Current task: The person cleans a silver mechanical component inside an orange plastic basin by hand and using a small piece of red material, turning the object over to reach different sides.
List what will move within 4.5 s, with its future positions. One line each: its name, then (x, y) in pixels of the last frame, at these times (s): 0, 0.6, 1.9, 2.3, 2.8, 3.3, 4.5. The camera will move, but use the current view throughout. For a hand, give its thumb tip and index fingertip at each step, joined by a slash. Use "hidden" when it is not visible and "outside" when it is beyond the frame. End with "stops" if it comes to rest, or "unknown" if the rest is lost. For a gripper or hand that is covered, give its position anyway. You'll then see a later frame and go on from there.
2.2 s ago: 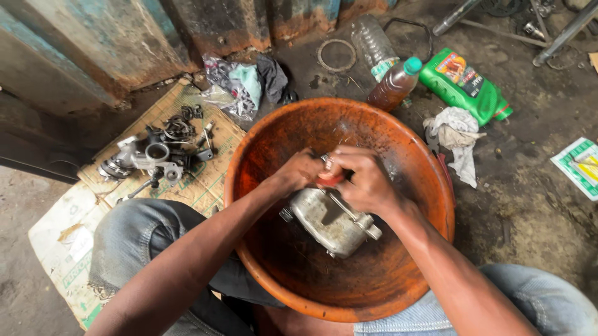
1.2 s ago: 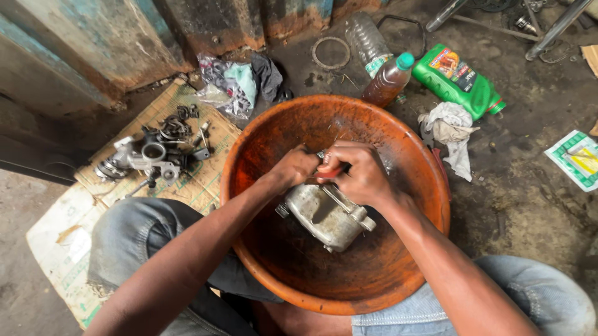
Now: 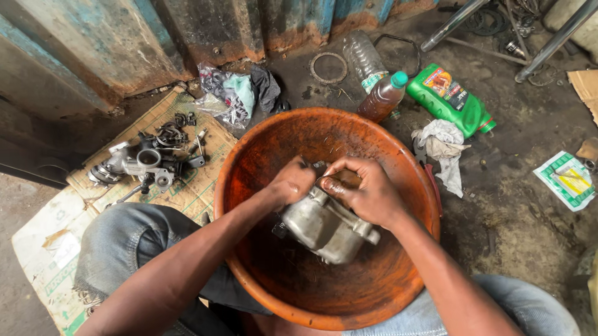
silver metal engine cover: (325, 222) (322, 203) (336, 198) (336, 199) (337, 201) (334, 199) (327, 204)
left hand: (319, 171)/(314, 173) (340, 143)/(321, 163) (344, 158)/(334, 182) (348, 159)/(339, 174) (346, 162)/(335, 185) (343, 158)/(329, 184) (328, 165)/(317, 186)
right hand: (326, 183)/(326, 178) (348, 175)/(348, 172) (355, 150)/(353, 156) (352, 154)/(356, 165) (363, 157)/(362, 158) (362, 156)/(355, 159) (350, 157)/(350, 161)

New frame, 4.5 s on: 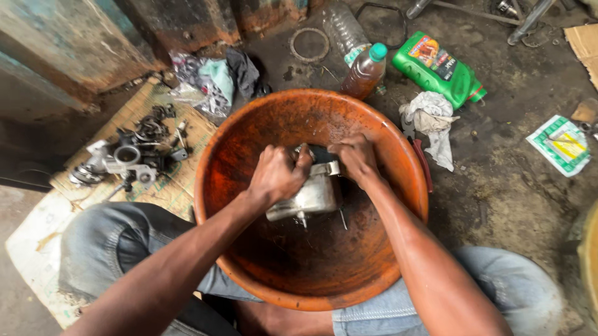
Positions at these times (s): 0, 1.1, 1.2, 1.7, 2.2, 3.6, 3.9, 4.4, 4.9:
silver metal engine cover: (306, 192) (284, 194) (275, 192) (268, 181) (284, 186) (297, 181) stops
left hand: (305, 152)/(296, 174) (308, 148)/(304, 147) (310, 147)/(293, 138) (255, 178)/(236, 149) (282, 162)/(287, 151) (321, 178)/(317, 156) (324, 174)/(318, 154) (327, 179)/(319, 158) (328, 171)/(317, 154)
right hand: (332, 141)/(332, 145) (339, 166)/(334, 147) (336, 169)/(332, 152) (336, 172)/(332, 158) (347, 151)/(351, 147) (345, 171)/(348, 158) (341, 163)/(339, 158) (353, 177)/(346, 165) (341, 163)/(344, 153)

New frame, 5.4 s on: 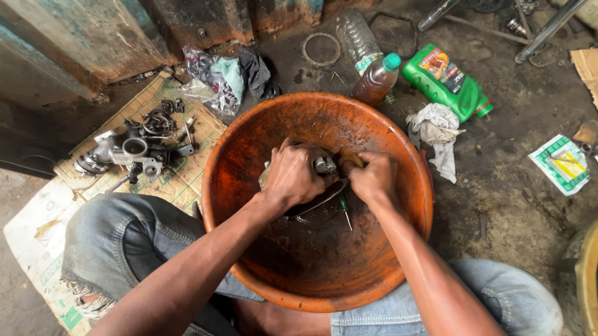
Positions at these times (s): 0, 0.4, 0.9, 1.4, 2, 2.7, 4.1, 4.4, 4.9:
small red-brown sandpaper piece: (350, 161) (345, 157) (359, 142) (340, 153) (339, 159) (342, 167) (343, 151) (344, 167) (343, 163)
left hand: (331, 180)/(327, 156) (321, 183)/(317, 160) (314, 174)/(311, 158) (324, 173)/(318, 153) (324, 179)/(321, 159) (325, 178)/(320, 160) (326, 180)/(323, 157) (328, 176)/(322, 160) (324, 175)/(318, 159)
right hand: (352, 165)/(350, 157) (345, 166)/(342, 150) (351, 154)/(351, 153) (343, 162)/(336, 158) (348, 174)/(336, 162) (343, 168)/(340, 166) (346, 159)/(342, 155) (345, 167)/(339, 157) (344, 162)/(337, 157)

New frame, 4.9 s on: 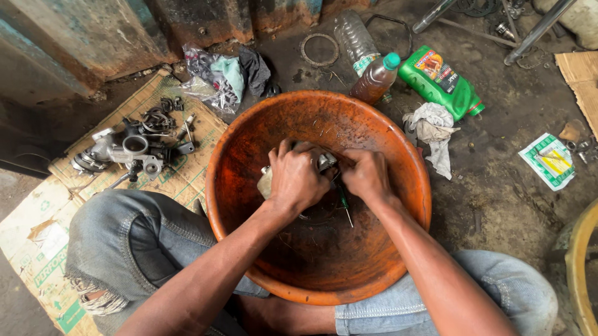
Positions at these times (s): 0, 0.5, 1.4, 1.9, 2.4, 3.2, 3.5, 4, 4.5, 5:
silver metal engine cover: (300, 175) (300, 175) (300, 175) (299, 173) (301, 174) (307, 174) (308, 171) (302, 157) stops
small red-brown sandpaper piece: (344, 161) (343, 160) (343, 138) (336, 140) (338, 145) (345, 153) (348, 156) (344, 148) (347, 153) (343, 142)
left hand: (327, 172)/(320, 156) (326, 171)/(322, 153) (327, 169)/(316, 151) (325, 170)/(317, 151) (326, 167)/(315, 148) (322, 185)/(316, 166) (315, 187)/(314, 163) (306, 177)/(315, 156) (304, 174)/(315, 158) (301, 173)/(312, 155)
right hand: (344, 160)/(338, 155) (347, 159)/(338, 154) (348, 157)/(339, 152) (346, 158)/(336, 148) (336, 152)/(334, 151) (351, 176)/(341, 159) (349, 167)/(345, 152) (335, 157)/(336, 153) (335, 159)/(342, 158) (339, 149)/(338, 143)

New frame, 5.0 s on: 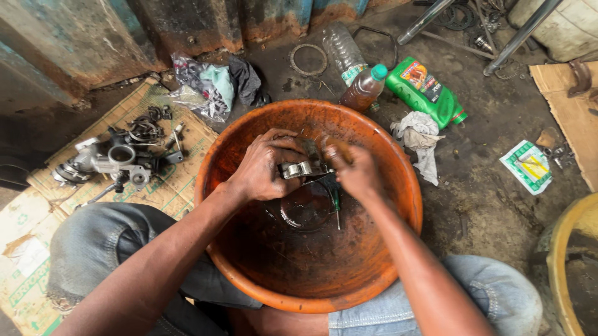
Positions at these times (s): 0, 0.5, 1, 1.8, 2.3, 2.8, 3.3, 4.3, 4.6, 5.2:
silver metal engine cover: (297, 161) (296, 164) (293, 162) (291, 161) (286, 159) (283, 158) (281, 161) (279, 156) (278, 158) (276, 164)
small red-brown sandpaper piece: (335, 149) (330, 158) (338, 157) (333, 163) (335, 164) (330, 155) (329, 157) (323, 153) (332, 156) (326, 158)
left hand: (295, 181)/(305, 163) (295, 186)/(308, 167) (299, 185)/(311, 164) (298, 180)/(311, 161) (305, 175)/(310, 155) (305, 172)/(308, 155) (302, 174)/(309, 156) (304, 169)/(309, 153) (304, 171)/(307, 151) (301, 175)/(307, 155)
right hand: (331, 157)/(330, 150) (332, 161)/(327, 152) (336, 166)/(335, 163) (330, 166)/(333, 164) (332, 171)/(328, 162) (329, 163)/(333, 155) (330, 163)/(330, 160) (329, 157)/(327, 149) (329, 161)/(329, 157) (332, 162)/(330, 158)

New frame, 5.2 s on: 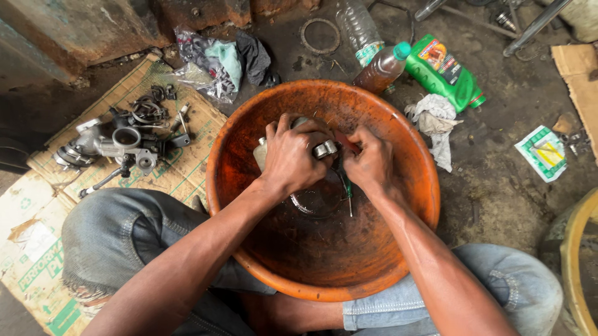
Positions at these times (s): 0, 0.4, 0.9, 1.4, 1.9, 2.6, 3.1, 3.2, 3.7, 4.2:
silver metal engine cover: (298, 147) (304, 147) (318, 156) (331, 155) (326, 152) stops
small red-brown sandpaper piece: (347, 143) (362, 153) (362, 146) hidden hidden hidden hidden hidden hidden hidden
small green-handled screwdriver: (349, 193) (349, 193) (358, 176) (383, 127) (390, 149) (377, 167) (380, 160) (381, 159) (380, 163) (375, 167)
left hand: (324, 160)/(331, 139) (326, 162)/(326, 142) (310, 180)/(314, 162) (333, 180)/(335, 156) (356, 176)/(362, 127) (360, 177)/(369, 135) (348, 173)/(368, 140) (358, 181)/(366, 138) (350, 178)/(366, 136) (351, 175)/(367, 140)
right hand: (353, 147)/(351, 142) (373, 170)/(378, 155) (361, 171)/(357, 165) (382, 127)/(377, 110) (397, 114)/(395, 131) (389, 123)/(383, 128) (387, 131)/(381, 133) (391, 127)/(388, 134) (394, 130)/(388, 134) (388, 129)/(380, 134)

